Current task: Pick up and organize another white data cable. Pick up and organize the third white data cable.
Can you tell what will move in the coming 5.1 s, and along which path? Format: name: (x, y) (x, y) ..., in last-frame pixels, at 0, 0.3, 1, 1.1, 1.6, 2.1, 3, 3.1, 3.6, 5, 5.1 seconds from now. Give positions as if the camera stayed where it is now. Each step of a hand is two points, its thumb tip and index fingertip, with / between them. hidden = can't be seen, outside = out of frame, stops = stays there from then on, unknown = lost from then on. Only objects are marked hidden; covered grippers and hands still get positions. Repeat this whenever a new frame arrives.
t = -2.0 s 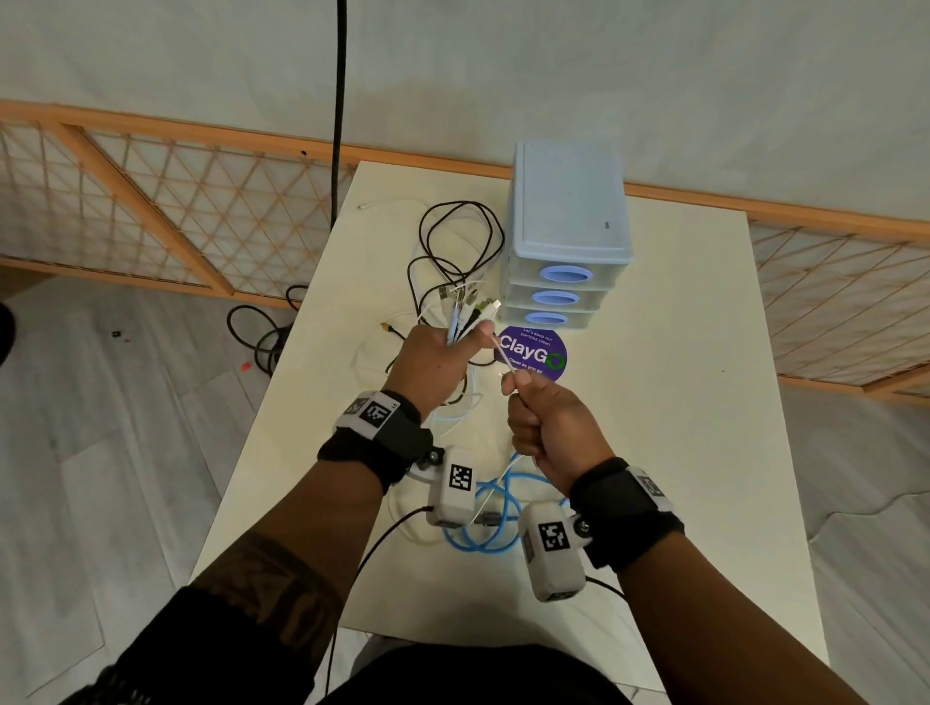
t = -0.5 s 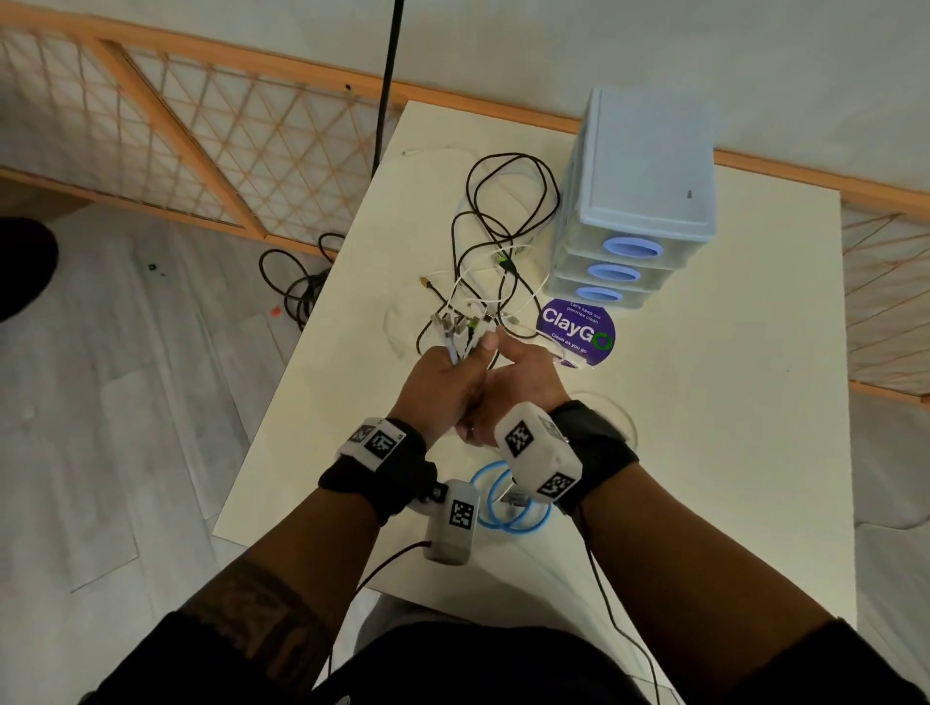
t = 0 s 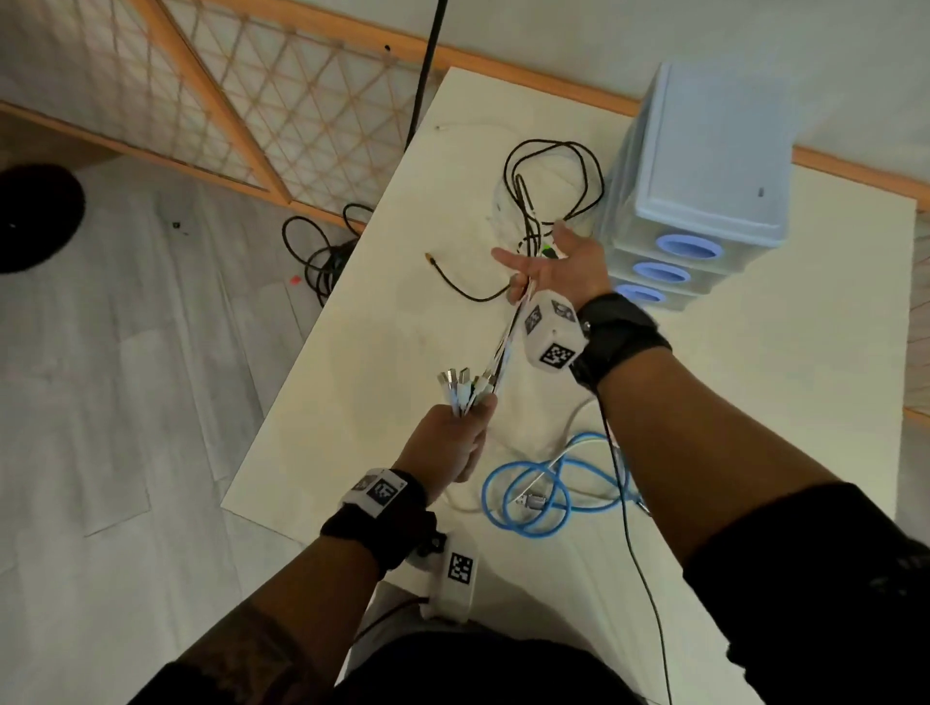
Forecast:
bundle of black and white data cables: (501, 349) (487, 318) (506, 298) (519, 295) (560, 295) (554, 288) (558, 317) (563, 323) (527, 245) (551, 280) (542, 275)
white data cable: (570, 429) (570, 429) (570, 429) (570, 429) (664, 433) (667, 485) (648, 476) (653, 466) (596, 433) (618, 371) (603, 381)
left hand: (492, 397)/(463, 443) (482, 376)/(453, 428) (535, 320)/(494, 372) (555, 313)/(508, 363) (604, 310)/(550, 349) (598, 303)/(553, 352) (617, 371)/(626, 388) (612, 365)/(598, 411) (533, 239)/(533, 291) (600, 346)/(569, 363) (588, 320)/(565, 334)
right hand: (554, 225)/(497, 265) (547, 153)/(534, 167) (638, 387)/(618, 388) (643, 432)/(633, 435) (645, 466)/(649, 462) (649, 369)/(657, 337) (604, 333)/(601, 368) (631, 324)/(591, 360) (575, 394)/(569, 444) (575, 369)/(544, 389) (572, 372)/(542, 393)

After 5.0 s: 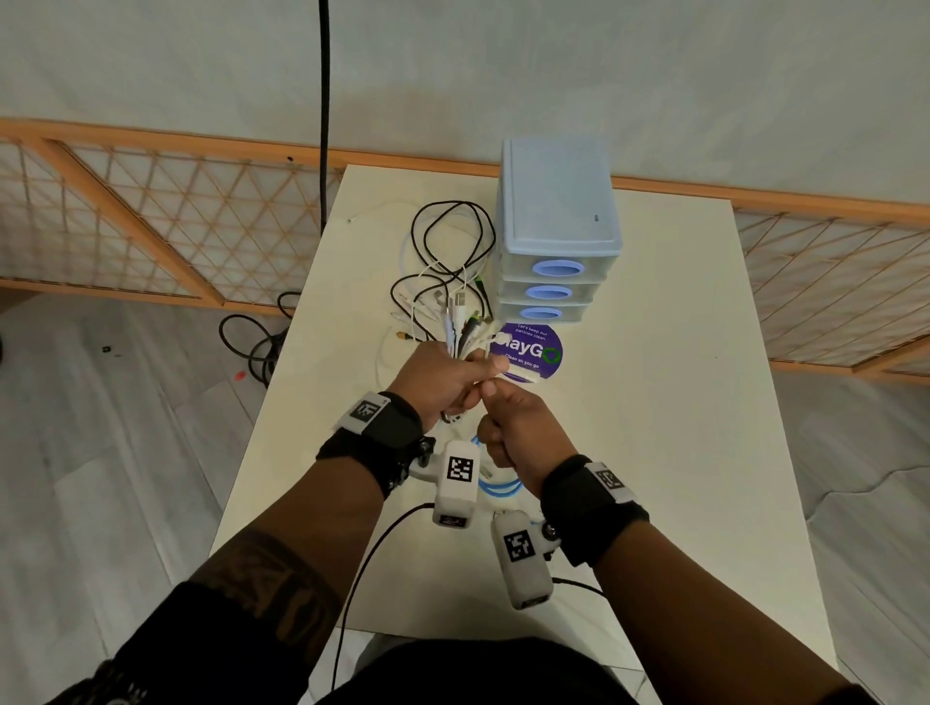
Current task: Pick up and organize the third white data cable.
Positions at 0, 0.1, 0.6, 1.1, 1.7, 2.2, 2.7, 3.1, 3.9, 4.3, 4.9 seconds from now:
bundle of black and white data cables: (455, 317) (447, 314) (433, 309) (440, 316) (438, 308) (423, 295) (421, 293) (426, 292) (414, 299) (395, 312) (406, 312)
white data cable: (484, 363) (478, 374) (474, 376) (488, 364) (480, 357) (472, 351) (466, 350) (469, 345) (465, 339) (451, 341) (453, 337)
left hand: (505, 360)/(488, 381) (492, 341)/(479, 358) (475, 320)/(465, 344) (489, 338)/(471, 371) (485, 327)/(461, 350) (461, 306)/(441, 330) (454, 301)/(435, 322) (458, 298)/(465, 315) (430, 302)/(451, 318) (405, 314)/(423, 361) (414, 318)/(413, 359)
right hand: (489, 384)/(469, 406) (488, 386)/(467, 410) (488, 396)/(470, 416) (493, 383)/(472, 401) (490, 372)/(465, 391) (489, 376)/(467, 388) (490, 385)/(468, 388) (485, 377)/(464, 379) (491, 350)/(482, 362) (483, 343)/(479, 332) (497, 347)/(484, 342)

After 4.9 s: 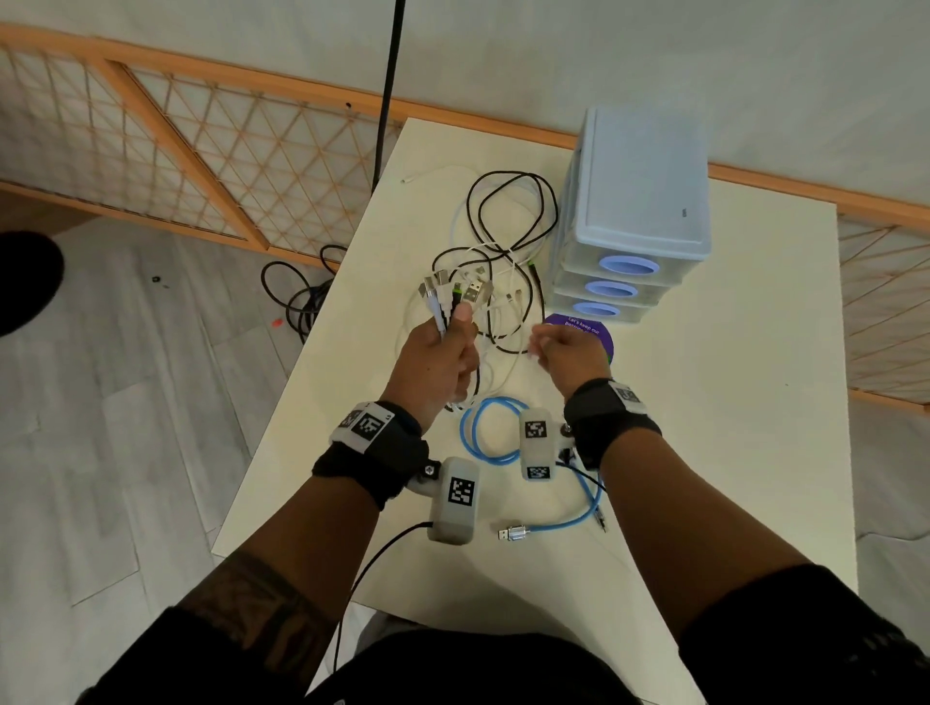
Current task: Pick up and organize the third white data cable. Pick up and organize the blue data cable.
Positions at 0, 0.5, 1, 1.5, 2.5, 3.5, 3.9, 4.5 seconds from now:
bundle of black and white data cables: (456, 297) (485, 288) (485, 293) (487, 294) (486, 309) (486, 302) (493, 315) (498, 299)
blue data cable: (496, 432) (496, 432) (549, 453) (551, 437) (547, 451) (513, 407) (556, 442) (552, 364)
left hand: (463, 304)/(457, 349) (494, 290)/(502, 331) (487, 290)/(503, 329) (489, 297)/(503, 334) (492, 315)/(503, 350) (492, 307)/(502, 349) (534, 340)/(494, 360) (528, 311)/(524, 331)
right hand: (544, 341)/(530, 333) (582, 424)/(590, 435) (575, 473)/(598, 466) (590, 419)/(578, 406) (563, 405)/(551, 390) (507, 396)/(506, 441) (578, 368)/(571, 396) (551, 360)/(525, 384)

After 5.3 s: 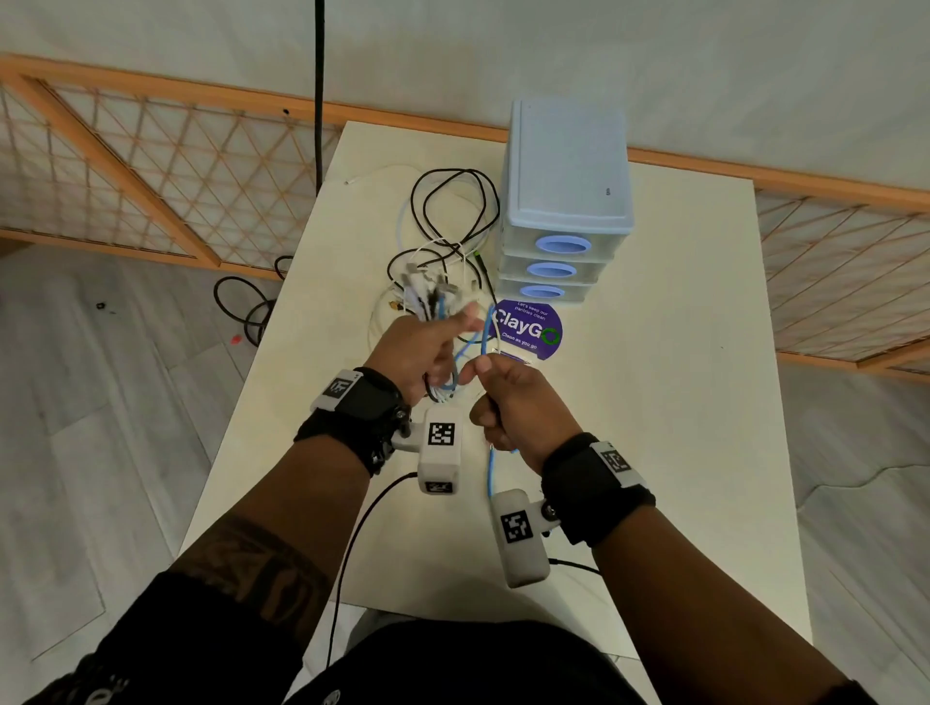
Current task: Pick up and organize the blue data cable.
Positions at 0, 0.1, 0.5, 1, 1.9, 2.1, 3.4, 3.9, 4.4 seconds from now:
bundle of black and white data cables: (436, 295) (441, 298) (437, 299) (416, 289) (417, 291) (435, 296) (399, 289) (441, 304) (437, 302)
blue data cable: (482, 337) (485, 339) (482, 341) (463, 338) (459, 323) (463, 310) (427, 252) (397, 295) (394, 301)
left hand: (469, 309)/(474, 332) (491, 329)/(485, 351) (483, 321)/(471, 342) (451, 298)/(444, 320) (455, 303)/(444, 335) (476, 321)/(457, 347) (419, 291)/(424, 324) (475, 342)/(463, 349) (464, 327)/(445, 353)
right hand: (482, 356)/(464, 387) (484, 351)/(466, 384) (484, 355)/(462, 379) (482, 372)/(459, 393) (491, 373)/(465, 389) (488, 364)/(466, 379) (467, 310)/(467, 299) (463, 244)/(443, 256) (401, 318)/(425, 260)

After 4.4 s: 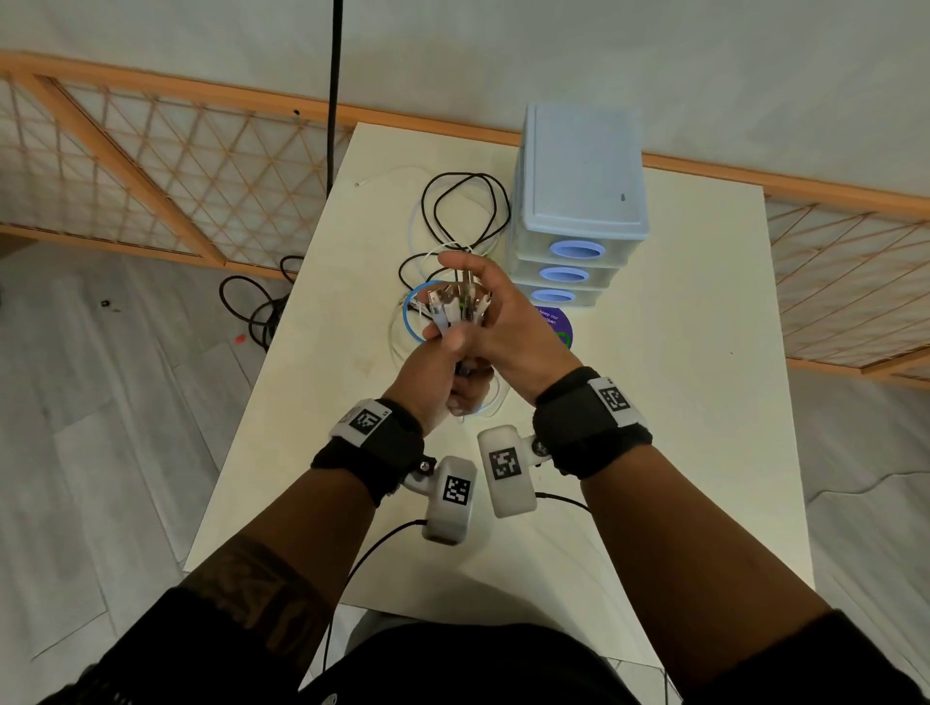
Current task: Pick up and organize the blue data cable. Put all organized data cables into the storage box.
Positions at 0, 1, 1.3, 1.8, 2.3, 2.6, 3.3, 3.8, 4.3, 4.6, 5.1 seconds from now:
bundle of black and white data cables: (456, 307) (467, 326) (472, 328) (483, 276) (435, 326) (438, 322) (441, 184) (488, 299) (471, 299) (444, 248) (483, 259)
blue data cable: (413, 305) (409, 309) (408, 308) (410, 296) (448, 278) (449, 266) (467, 320) (501, 292) (516, 356) (489, 352) (509, 433)
left hand: (482, 332)/(462, 358) (507, 356)/(495, 366) (515, 357)/(498, 370) (524, 292)/(513, 315) (454, 361)/(424, 384) (450, 370)/(414, 387) (502, 165)/(445, 215) (513, 232)/(480, 288) (512, 317)/(505, 326) (459, 197)/(469, 255) (509, 224)/(519, 267)
right hand: (424, 323)/(443, 265) (480, 277)/(452, 317) (489, 280)/(454, 306) (509, 290)/(431, 332) (501, 223)/(448, 256) (504, 173)/(449, 207) (439, 366)/(444, 383) (511, 315)/(522, 362) (494, 283)/(524, 305) (526, 278)/(501, 332) (493, 293)/(480, 303)

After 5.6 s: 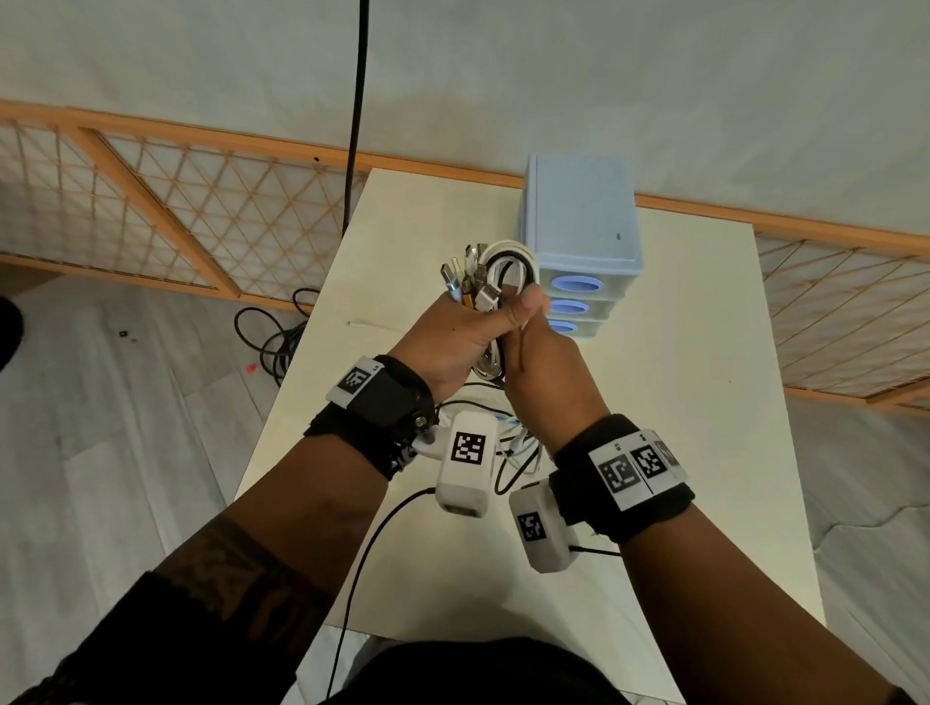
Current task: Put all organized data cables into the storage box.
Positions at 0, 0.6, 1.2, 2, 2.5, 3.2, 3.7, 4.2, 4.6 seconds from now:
bundle of black and white data cables: (494, 283) (462, 251) (477, 294) (457, 300) (429, 277) (446, 280) (471, 286) (473, 273) (452, 306)
blue data cable: (509, 400) (502, 333) (499, 377) (523, 312) (504, 290) (513, 294) (516, 270) (489, 333) (467, 335)
left hand: (538, 291)/(535, 304) (492, 223)/(495, 252) (520, 334)/(489, 335) (484, 317)/(469, 336) (447, 264)/(448, 277) (472, 265)/(467, 286) (500, 288)/(504, 306) (511, 297)/(493, 302) (466, 249)/(470, 275)
right hand: (506, 328)/(500, 310) (475, 374)/(467, 384) (485, 402)/(499, 377) (530, 333)/(534, 327) (519, 369)/(509, 380) (507, 300)/(493, 317) (494, 301)/(494, 336) (471, 346)/(477, 307) (466, 388)/(464, 408)

